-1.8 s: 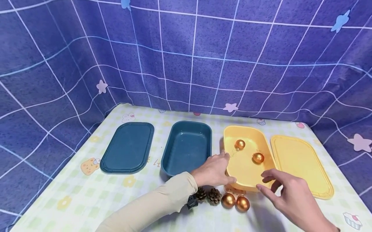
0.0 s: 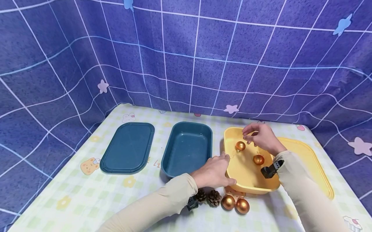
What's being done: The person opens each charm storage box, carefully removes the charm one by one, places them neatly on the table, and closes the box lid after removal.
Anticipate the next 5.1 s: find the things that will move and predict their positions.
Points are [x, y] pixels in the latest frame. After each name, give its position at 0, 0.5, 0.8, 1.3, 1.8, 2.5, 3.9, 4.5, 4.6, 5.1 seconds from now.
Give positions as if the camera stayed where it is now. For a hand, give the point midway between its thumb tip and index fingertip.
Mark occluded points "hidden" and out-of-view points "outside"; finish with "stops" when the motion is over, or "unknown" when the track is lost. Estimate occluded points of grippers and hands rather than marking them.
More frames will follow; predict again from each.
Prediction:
gold ball ornament: [240, 146] [240, 146] [240, 146] [240, 146] [240, 146] [247, 147] [253, 158] [261, 176] [263, 181] [262, 205]
right hand: [239, 136] [237, 143] [238, 145] [237, 145] [237, 148] [243, 148] [247, 159] [256, 179] [258, 183] [257, 208]

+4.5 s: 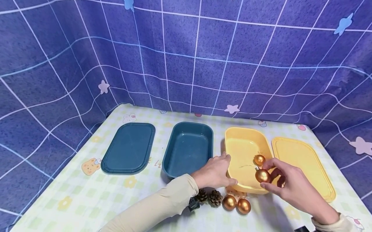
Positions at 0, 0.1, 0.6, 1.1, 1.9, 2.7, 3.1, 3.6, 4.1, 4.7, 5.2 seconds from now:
gold ball ornament: [262, 176] [264, 181] [263, 206] [259, 209] [258, 207] stops
right hand: [257, 179] [259, 183] [258, 208] [254, 211] [252, 208] [251, 207] [255, 206] [261, 195] [262, 162] [251, 155] [251, 158]

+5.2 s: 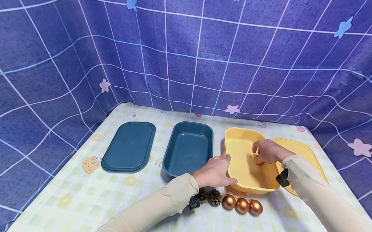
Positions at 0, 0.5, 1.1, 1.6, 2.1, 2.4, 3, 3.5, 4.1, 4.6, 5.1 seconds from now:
gold ball ornament: [259, 160] [259, 161] [259, 156] [259, 156] [256, 167] [257, 175] [268, 190] [273, 202] [272, 208] [270, 208] [269, 208]
right hand: [251, 158] [254, 161] [254, 156] [253, 157] [250, 169] [251, 177] [260, 191] [267, 203] [266, 209] stops

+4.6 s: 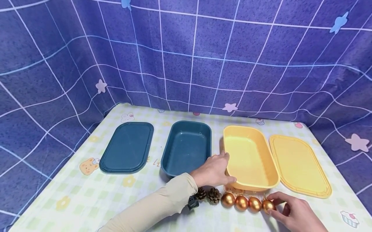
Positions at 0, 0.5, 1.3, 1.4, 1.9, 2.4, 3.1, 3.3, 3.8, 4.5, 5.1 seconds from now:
dark teal box lid: [127, 148] [127, 148] [127, 148] [127, 148] [127, 148] [127, 148] [127, 148] [127, 148] [127, 147] [122, 143] [117, 126]
left hand: [229, 166] [229, 166] [228, 166] [228, 165] [210, 145] [133, 128] [108, 146] [106, 149] [104, 148] [97, 138] [82, 119]
right hand: [263, 207] [262, 206] [263, 204] [265, 202] [262, 184] [213, 154] [139, 153] [130, 157] [125, 161] [121, 153] [130, 124]

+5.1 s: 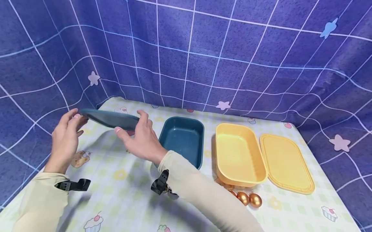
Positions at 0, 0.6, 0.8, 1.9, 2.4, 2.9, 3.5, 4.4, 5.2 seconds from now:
dark teal box lid: [110, 119] [108, 108] [112, 108] [165, 126] [176, 136] [179, 141] [180, 144] stops
left hand: [73, 111] [78, 110] [81, 109] [141, 118] [155, 126] [160, 130] [163, 133] [162, 133] [169, 127]
right hand: [124, 118] [127, 120] [134, 117] [183, 127] [191, 133] [193, 137] [195, 140] [193, 139] [204, 136]

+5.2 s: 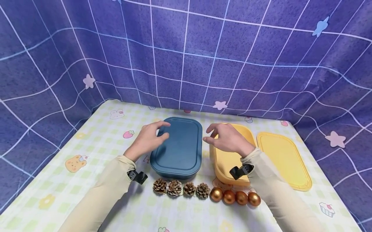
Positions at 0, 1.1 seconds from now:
left hand: [166, 128] [246, 153]
right hand: [202, 136] [263, 131]

